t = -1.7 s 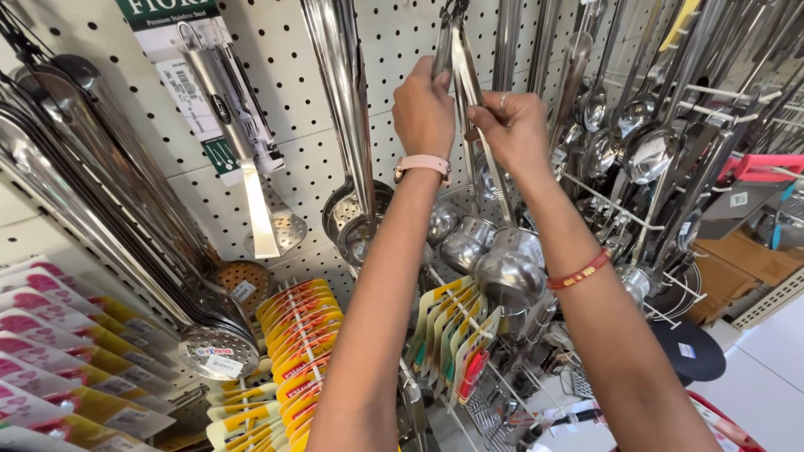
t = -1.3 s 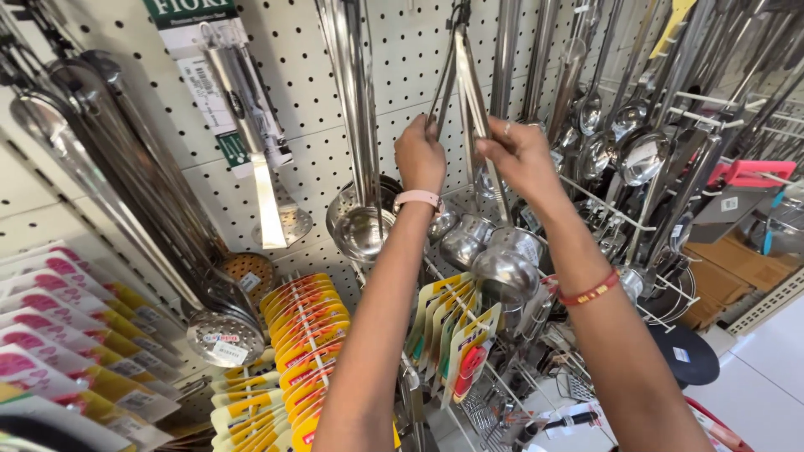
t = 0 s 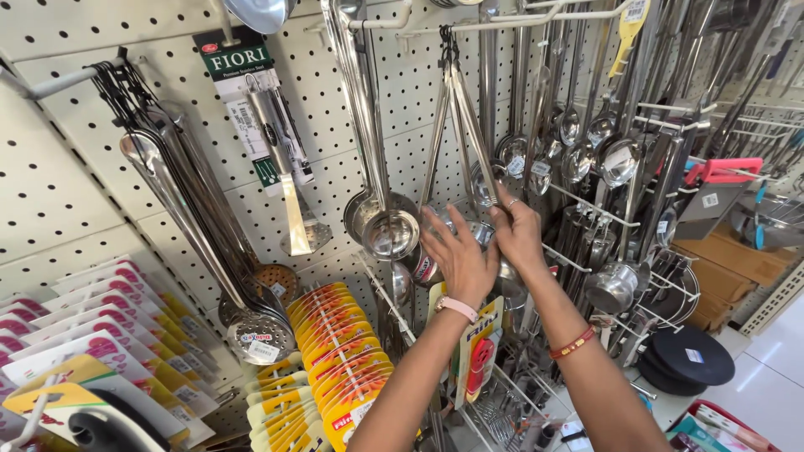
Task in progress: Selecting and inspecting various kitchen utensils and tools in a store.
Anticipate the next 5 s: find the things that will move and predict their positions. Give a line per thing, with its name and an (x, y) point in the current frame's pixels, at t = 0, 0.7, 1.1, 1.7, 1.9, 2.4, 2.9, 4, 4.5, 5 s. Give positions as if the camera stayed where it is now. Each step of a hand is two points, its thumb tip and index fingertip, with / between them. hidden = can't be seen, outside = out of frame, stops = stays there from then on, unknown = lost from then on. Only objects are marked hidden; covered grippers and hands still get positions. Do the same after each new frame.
red pizza cutter on yellow Ritu card: (479, 354) (479, 354) (479, 354) (479, 354) (479, 354) (479, 354) (499, 400) (491, 395) (486, 396) (487, 404)
large long-handled steel pot ladle: (509, 257) hidden hidden (488, 269) (490, 282) (538, 345) stops
left hand: (493, 241)/(447, 206) (490, 256)/(460, 222) (488, 260)/(468, 232) (488, 302)/(477, 269) (488, 322)/(477, 287) (465, 419)/(467, 384) (492, 451)/(457, 419) (475, 382)/(448, 365) (470, 401)/(442, 388) outside/(459, 435)
right hand: (496, 209)/(496, 181) (499, 222)/(504, 198) (501, 224)/(501, 200) (502, 273)/(500, 249) (512, 300)/(511, 276) (522, 395)/(516, 371) (495, 435)/(516, 391) (492, 416)/(505, 370) (486, 420)/(506, 367) outside/(510, 409)

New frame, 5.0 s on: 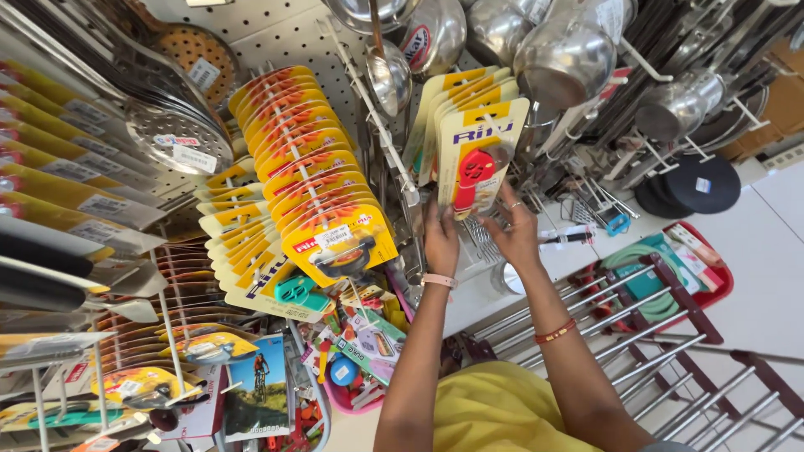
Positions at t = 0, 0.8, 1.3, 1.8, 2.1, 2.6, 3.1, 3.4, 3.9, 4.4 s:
steel scoop on red and white card: (584, 116) (584, 116) (584, 116) (584, 116) (584, 116) (584, 116) (584, 116) (589, 166) (586, 182) (602, 217)
red pizza cutter on yellow Ritu card: (477, 163) (493, 164) (501, 167) (496, 168) (489, 169) (483, 175) (457, 180) stops
left hand: (449, 208)/(437, 188) (454, 209)/(445, 182) (457, 212)/(461, 206) (453, 216)/(450, 198) (452, 214)/(450, 190) (458, 225)/(436, 198) (512, 226)/(499, 206) (565, 175)/(534, 149) (556, 177)/(551, 168) (601, 216)/(580, 200)
right hand: (478, 218)/(501, 174) (472, 225)/(516, 185) (473, 229)/(517, 191) (470, 226)/(514, 190) (470, 223)/(511, 189) (491, 218)/(507, 187) (564, 182)/(581, 160) (596, 153)/(616, 111) (586, 137)/(586, 120) (608, 138)/(604, 122)

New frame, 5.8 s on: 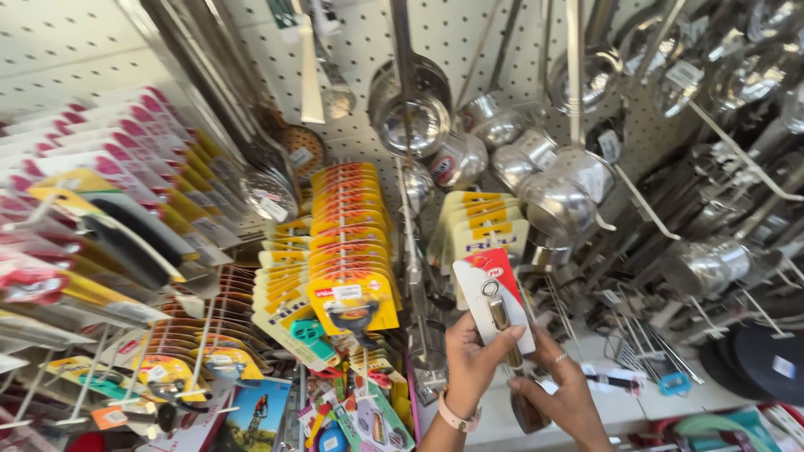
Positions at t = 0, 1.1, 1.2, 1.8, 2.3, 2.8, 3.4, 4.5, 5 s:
steel scoop on red and white card: (505, 331) (363, 229) (349, 224) (261, 171) (98, 11) outside outside (296, 2) (298, 34)
left hand: (517, 330)/(510, 317) (395, 327)/(395, 299) (387, 329)/(386, 293) (323, 263)/(325, 235) (277, 171)/(274, 130) (269, 138)/(261, 90) (314, 130)/(310, 88) (337, 125)/(346, 109) (333, 168)/(339, 145)
right hand: (517, 382)/(538, 331) (379, 283)/(397, 253) (372, 279)/(388, 248) (311, 233)/(340, 180) (272, 122)/(275, 54) (254, 62)/outside (283, 32)/outside (329, 25)/outside (367, 151)/(358, 97)

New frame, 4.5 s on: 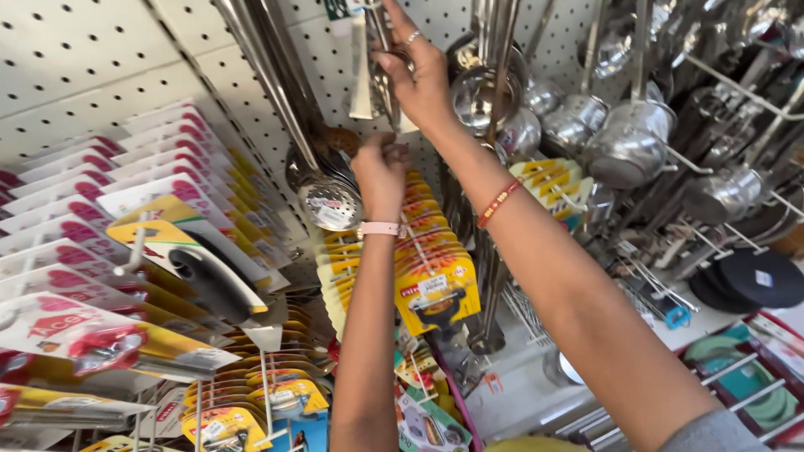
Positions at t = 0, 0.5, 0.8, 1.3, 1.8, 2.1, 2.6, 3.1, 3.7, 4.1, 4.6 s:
steel scoop on red and white card: (381, 31) (398, 60) stops
steel serving ladle with barcode sticker: hidden hidden (675, 110) (675, 110) (675, 110) (675, 110) (675, 110) (675, 110) outside (724, 89) (717, 107)
left hand: (391, 154)/(395, 136) (400, 197)/(401, 172) (433, 232)/(432, 209) (526, 280)/(521, 263) (517, 279)/(519, 274) (511, 277)/(514, 272) (562, 259)/(560, 247) (705, 175)/(705, 149) (704, 80)/(662, 15) (736, 102)/(726, 74) (748, 105)/(730, 110)
right hand: (381, 54)/outside (432, 171)/(421, 119) (470, 241)/(468, 218) (588, 318)/(585, 305) (639, 302)/(634, 294) (662, 248)/(661, 240) (687, 163)/(691, 156) (693, 165)/(699, 153) (675, 88)/(669, 69) (726, 125)/(726, 113) (690, 170)/(712, 136)

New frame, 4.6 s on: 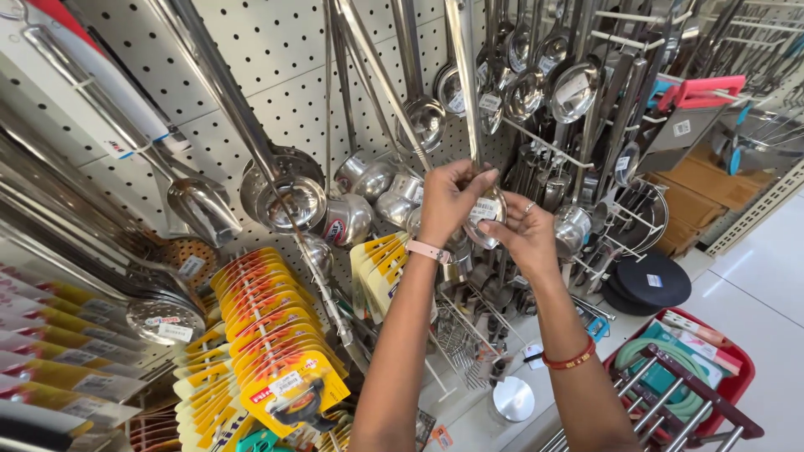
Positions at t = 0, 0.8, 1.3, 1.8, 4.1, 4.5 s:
steel serving ladle with barcode sticker: (480, 176) (482, 177) (488, 163) (490, 149) (513, 159) (504, 177)
left hand: (491, 174)/(485, 178) (483, 169)/(488, 171) (486, 156)/(490, 159) (491, 151)/(489, 141) outside outside
right hand: (482, 226)/(491, 196) (489, 233)/(495, 205) (490, 226)/(499, 199) (495, 222)/(503, 193) (524, 236)/(528, 208) (514, 244)/(518, 218)

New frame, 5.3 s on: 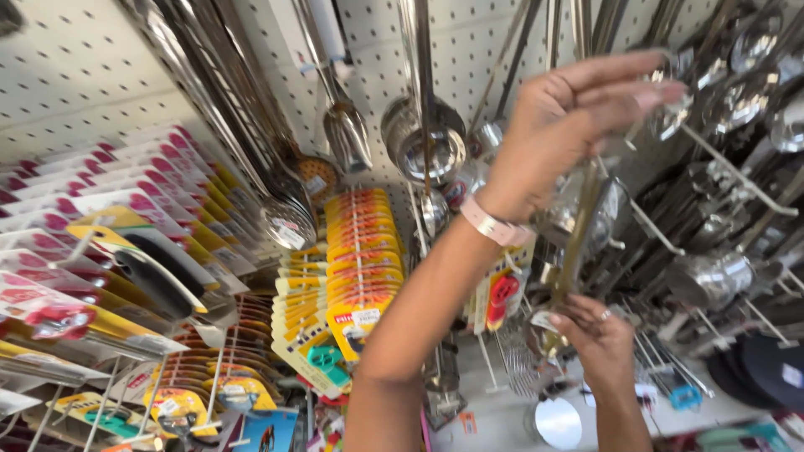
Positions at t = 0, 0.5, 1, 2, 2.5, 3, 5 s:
steel serving ladle with barcode sticker: (572, 257) (546, 258) hidden hidden hidden hidden hidden
left hand: (639, 103)/(653, 67) (579, 102)/(585, 93) (642, 327)/(655, 306) (539, 434)/(536, 414) (530, 441)/(535, 439) (532, 432)/(534, 434) (495, 361)/(494, 365)
right hand: (560, 320)/(566, 299) (531, 341)/(533, 313) (572, 346)/(548, 336) (547, 431)/(545, 423) (528, 424)/(527, 413) (543, 405)/(545, 390) (497, 381)/(496, 355)

